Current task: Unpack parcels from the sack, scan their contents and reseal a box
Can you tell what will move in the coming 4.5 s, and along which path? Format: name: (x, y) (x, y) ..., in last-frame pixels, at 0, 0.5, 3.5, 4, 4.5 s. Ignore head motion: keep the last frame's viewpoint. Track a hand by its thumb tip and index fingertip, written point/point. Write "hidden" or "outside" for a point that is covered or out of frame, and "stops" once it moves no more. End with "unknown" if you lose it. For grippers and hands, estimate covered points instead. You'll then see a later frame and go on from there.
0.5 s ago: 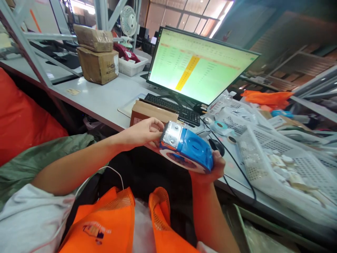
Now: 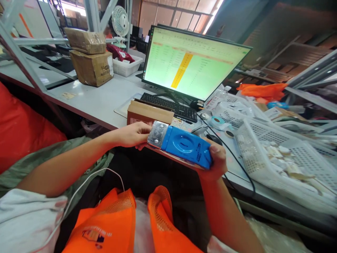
blue tape dispenser with clear tape: (181, 145) (202, 156) hidden hidden hidden
left hand: (157, 142)/(149, 147) (135, 128)/(124, 140) (245, 250)/(245, 246) (254, 221)/(254, 227) (147, 137)/(160, 143)

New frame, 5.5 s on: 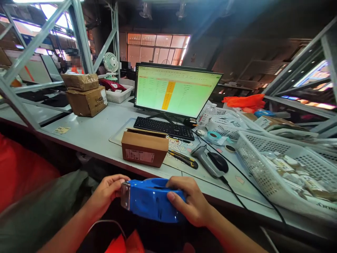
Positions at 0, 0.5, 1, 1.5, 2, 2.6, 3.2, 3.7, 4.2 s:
blue tape dispenser with clear tape: (153, 200) (146, 119) (158, 129) (155, 129) (154, 130) (153, 130) (147, 130) (117, 126) (158, 129)
small brown cardboard box with white label: (145, 148) (145, 148) (145, 148) (145, 148) (145, 148) (139, 151) (138, 152) (117, 146) (120, 141)
left hand: (128, 180)/(131, 183) (117, 103)/(118, 106) (119, 121)/(118, 124) (118, 131)/(118, 133) (126, 138)/(125, 141) (124, 139)/(124, 136) (133, 149)/(131, 128) (110, 146)/(109, 125) (110, 148)/(109, 127)
right hand: (168, 195)/(171, 200) (158, 103)/(172, 118) (164, 112)/(169, 120) (157, 113)/(164, 120) (154, 113)/(161, 119) (152, 114)/(160, 119) (152, 106)/(152, 115) (127, 131)/(117, 118) (165, 134)/(159, 122)

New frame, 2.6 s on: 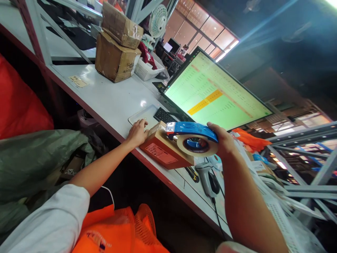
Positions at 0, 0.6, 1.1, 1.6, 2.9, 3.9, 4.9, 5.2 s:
blue tape dispenser with clear tape: (194, 138) (194, 138) (173, 122) (207, 143) (226, 161) (214, 166) (187, 162) (190, 164)
small brown cardboard box with white label: (163, 149) (165, 151) (150, 139) (152, 133) (167, 139) (170, 139) (161, 140) (159, 138)
left hand: (152, 128)/(152, 125) (165, 147)/(167, 122) (145, 135)/(146, 107) (141, 135)/(143, 109) (168, 153)/(181, 130) (168, 150)/(176, 132) (160, 154)/(161, 125) (175, 166)/(183, 141)
right hand: (207, 123)/(207, 131) (229, 120)/(205, 124) (182, 133)/(177, 112) (217, 155)/(210, 136) (240, 169)/(227, 154) (224, 175)/(217, 163) (192, 173)/(190, 158) (195, 176)/(193, 159)

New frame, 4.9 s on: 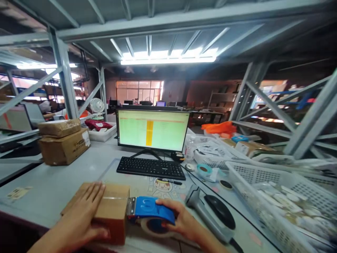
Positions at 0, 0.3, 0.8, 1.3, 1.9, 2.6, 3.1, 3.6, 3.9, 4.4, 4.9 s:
blue tape dispenser with clear tape: (151, 214) (151, 216) (147, 219) (150, 221) (132, 198) (131, 200) (132, 198) (132, 204) (135, 207) (136, 206) (140, 199)
small brown cardboard box with white label: (103, 209) (90, 212) (87, 212) (89, 210) (81, 209) (79, 211) (80, 202) (79, 204) (78, 204) (80, 204) (85, 205)
left hand: (106, 232)/(104, 187) (128, 238)/(130, 191) (120, 219)/(124, 194) (116, 220)/(122, 194) (124, 213)/(121, 184) (122, 213)/(120, 187) (114, 222)/(119, 185) (114, 229)/(121, 187) (113, 231)/(124, 188) (115, 231)/(121, 185) (113, 203)/(115, 181)
right hand: (161, 229)/(155, 203) (161, 233)/(154, 205) (157, 243)/(151, 209) (163, 237)/(153, 208) (125, 197)/(117, 188) (122, 201)/(116, 191) (122, 198)/(116, 190) (126, 205)/(119, 194) (130, 206)/(125, 193) (129, 209)/(125, 197) (135, 214)/(138, 192)

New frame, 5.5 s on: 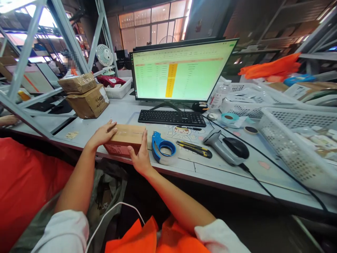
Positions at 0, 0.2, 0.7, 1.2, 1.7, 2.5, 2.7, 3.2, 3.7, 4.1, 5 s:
blue tape dispenser with clear tape: (164, 149) (164, 149) (164, 149) (164, 149) (165, 151) (150, 138) (121, 100) (125, 103) stops
small brown cardboard box with white label: (125, 140) (125, 140) (125, 139) (126, 142) (122, 146) (99, 127) (100, 127) (101, 126) (100, 125) (98, 127) (82, 118)
left hand: (117, 129)/(117, 123) (117, 128)/(117, 123) (115, 129)/(115, 122) (110, 130)/(111, 122) (107, 157)/(97, 132) (102, 140)/(80, 130) (103, 140)/(81, 132) (106, 143)/(83, 134) (98, 137)/(84, 131) (97, 136)/(83, 135) (96, 125)/(87, 125)
right hand: (131, 145)/(145, 130) (130, 150)/(145, 136) (131, 142)/(147, 127) (135, 149)/(145, 135) (169, 159)/(170, 148) (150, 145)/(155, 140) (117, 105)/(126, 109) (121, 107)/(126, 106) (100, 108)/(101, 108) (101, 123)/(107, 112) (253, 148)/(257, 139)

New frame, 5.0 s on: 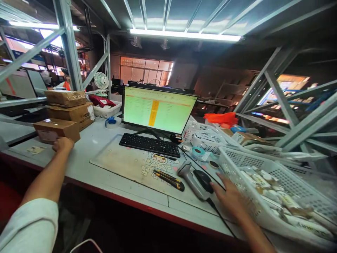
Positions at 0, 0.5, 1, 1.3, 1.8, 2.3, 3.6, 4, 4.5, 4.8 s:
black computer mouse: (203, 181) (206, 178) (203, 174) (200, 175) stops
left hand: (71, 140)/(60, 139) (75, 139)/(57, 138) (100, 135)/(98, 131) (131, 138)/(130, 138) (136, 142)/(134, 140) (136, 143)/(134, 140) (138, 148)/(135, 141) stops
right hand: (213, 181)/(216, 173) (203, 181)/(206, 172) (204, 177)/(204, 170) (199, 176)/(201, 168) (200, 177)/(203, 170) (200, 177)/(202, 169) stops

